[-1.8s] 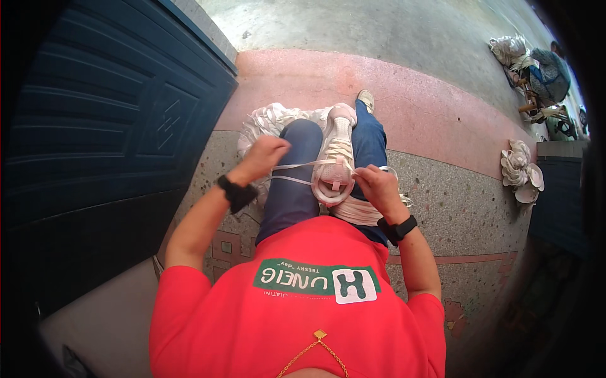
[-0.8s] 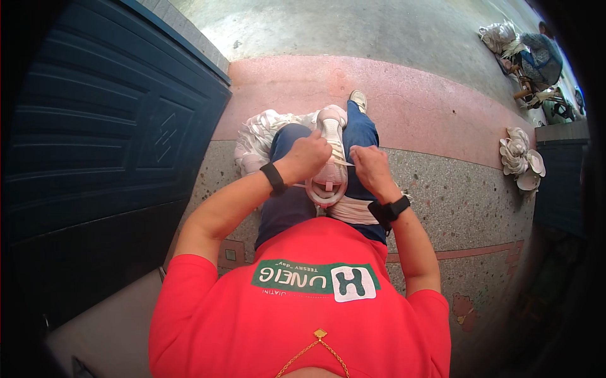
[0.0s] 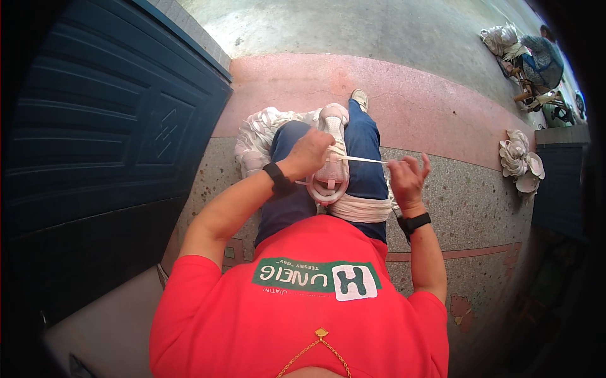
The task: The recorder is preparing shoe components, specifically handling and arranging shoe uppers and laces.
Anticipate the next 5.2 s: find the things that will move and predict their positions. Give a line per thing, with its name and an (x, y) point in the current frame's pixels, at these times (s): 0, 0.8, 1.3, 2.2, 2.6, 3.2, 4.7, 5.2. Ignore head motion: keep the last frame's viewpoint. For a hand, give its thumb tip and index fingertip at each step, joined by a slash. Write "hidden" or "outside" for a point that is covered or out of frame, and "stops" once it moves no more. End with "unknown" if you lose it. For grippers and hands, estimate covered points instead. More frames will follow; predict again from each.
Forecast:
left hand: (330, 150)/(330, 146) (284, 106)/(290, 126) (285, 153)/(282, 144) (308, 158)/(306, 159) (307, 156)/(306, 159) (316, 167)/(311, 161) (311, 159)/(307, 160) (306, 153)/(307, 151)
right hand: (392, 170)/(390, 165) (396, 129)/(389, 121) (392, 169)/(392, 168) (483, 160)/(480, 154) (359, 175)/(359, 174) (353, 166)/(355, 169) (354, 151)/(353, 150) (320, 169)/(324, 168)

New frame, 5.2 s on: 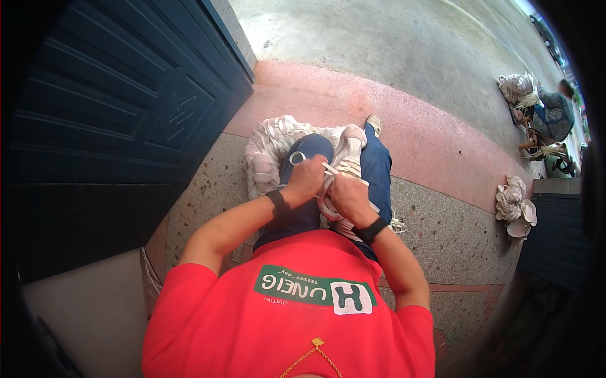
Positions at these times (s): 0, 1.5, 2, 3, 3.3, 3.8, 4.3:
pink and white laced shoe upper: (346, 168) (343, 174) (341, 175) (341, 175) (342, 174) (336, 183) (342, 179)
white shoelace: (345, 168) (344, 170) (343, 172) (343, 172) (343, 172) (349, 179) (333, 172)
left hand: (320, 167)/(321, 166) (301, 155)/(301, 158) (317, 179)/(313, 180) (324, 189)/(318, 188) (327, 190)/(325, 185) (346, 172)/(343, 173) (264, 154)/(260, 149)
right hand: (332, 185)/(335, 185) (383, 187)/(379, 187) (362, 192)/(361, 194) (357, 194)/(363, 197) (356, 197)/(358, 193) (360, 176)/(360, 176) (345, 162)/(363, 153)

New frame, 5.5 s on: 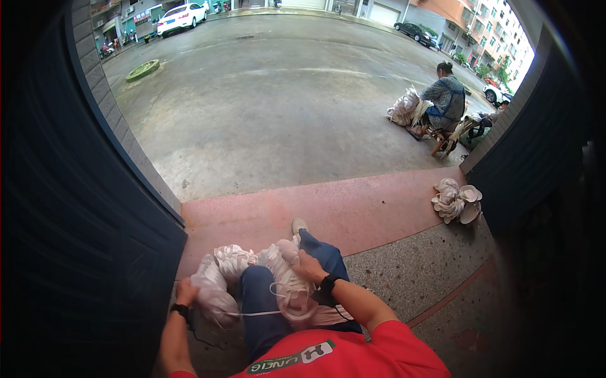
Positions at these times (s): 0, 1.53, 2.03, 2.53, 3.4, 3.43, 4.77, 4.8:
pink and white laced shoe upper: (294, 286) hidden (279, 278) (285, 281) (277, 269) (279, 269) (303, 212) (299, 209)
strung bundle of pink shoe uppers: (223, 281) (233, 226) (226, 222) (249, 233) (211, 257) (210, 257) (202, 206) (197, 206)
right hand: (294, 264)/(299, 257) (247, 213)/(242, 209) (244, 195)/(239, 192) (305, 145)/(295, 145) (237, 174)/(228, 150) (236, 169)/(228, 147) (349, 4)/outside (343, 4)/outside

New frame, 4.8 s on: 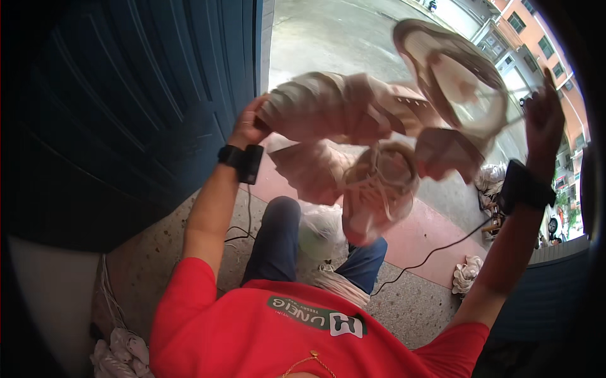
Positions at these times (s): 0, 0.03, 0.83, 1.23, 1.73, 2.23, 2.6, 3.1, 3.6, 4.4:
strung bundle of pink shoe uppers: (355, 128) (353, 124) (264, 175) (260, 180) (263, 178) (260, 179) (282, 177) (276, 179) (286, 179) (307, 123)
left hand: (269, 97)/(281, 98) (261, 93)/(273, 93) (248, 178)/(244, 180) (267, 173)/(266, 174) (250, 164)/(258, 167) (269, 159)/(276, 161) (277, 145)/(283, 145) (268, 200)/(274, 192) (265, 160)/(260, 162) (279, 62)/(275, 63)
right hand: (541, 89)/(538, 69) (537, 85)/(534, 65) (323, 159)/(321, 155) (303, 193)/(300, 179) (265, 217)/(262, 199) (241, 223)/(240, 213) (274, 181)/(272, 182) (328, 194)/(321, 193) (330, 178)/(322, 176) (378, 69)/(369, 67)

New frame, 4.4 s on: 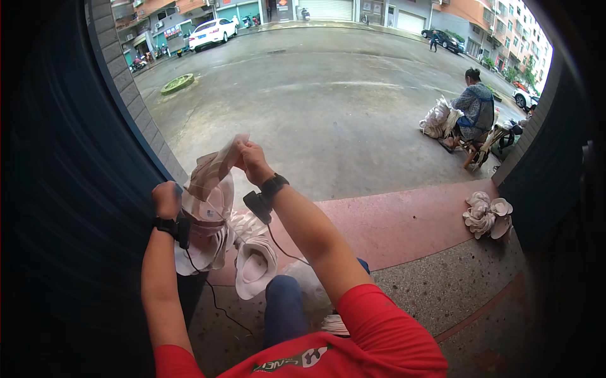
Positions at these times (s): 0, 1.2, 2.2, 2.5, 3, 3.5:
strung bundle of pink shoe uppers: (216, 222) (222, 238) (225, 243) (218, 244) (212, 250) (212, 274)
left hand: (172, 184)/(169, 189) (212, 208)/(212, 204) (214, 212)/(215, 212) (207, 200)/(208, 199) (180, 211)/(183, 210) (176, 278)/(179, 276)
right hand: (235, 142)/(229, 146) (261, 156)/(249, 157) (270, 226)/(271, 228) (259, 267)/(266, 255) (268, 238)/(270, 239) (283, 246)/(283, 246)

